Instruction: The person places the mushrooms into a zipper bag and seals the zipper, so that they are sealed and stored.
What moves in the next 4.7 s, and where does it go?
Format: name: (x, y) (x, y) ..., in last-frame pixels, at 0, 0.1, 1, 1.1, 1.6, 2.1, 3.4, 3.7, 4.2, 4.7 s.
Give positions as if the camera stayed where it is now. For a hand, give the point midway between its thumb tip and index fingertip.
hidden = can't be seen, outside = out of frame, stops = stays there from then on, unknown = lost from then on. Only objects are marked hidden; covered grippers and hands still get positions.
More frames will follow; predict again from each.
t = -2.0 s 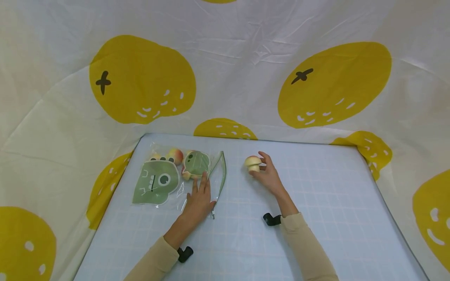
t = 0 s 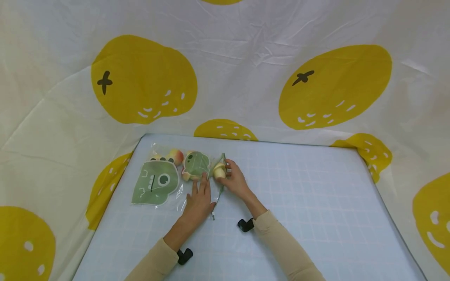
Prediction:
left hand: (210, 193) (210, 193) (210, 194) (210, 194) (211, 195) (212, 195) (213, 193) (213, 196) (205, 201) (202, 217)
right hand: (219, 170) (221, 170) (221, 170) (220, 170) (216, 172) (220, 174) (239, 182) (243, 185) (245, 191) (243, 196)

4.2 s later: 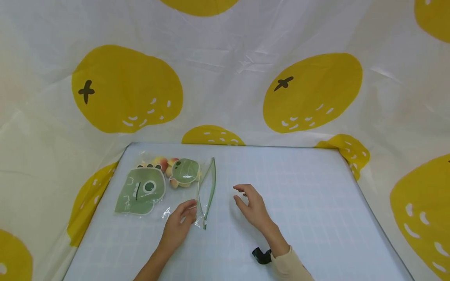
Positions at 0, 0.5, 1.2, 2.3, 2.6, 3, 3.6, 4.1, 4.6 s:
left hand: (194, 207) (191, 224) (194, 227) (203, 223) (208, 219) stops
right hand: (233, 194) (231, 199) (211, 210) (204, 209) (205, 207) (210, 206) (210, 212) (209, 212) (210, 203)

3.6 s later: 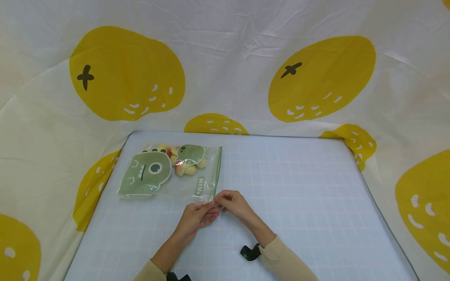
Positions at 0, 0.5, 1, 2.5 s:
right hand: (213, 202) (212, 202) (213, 193) (216, 155)

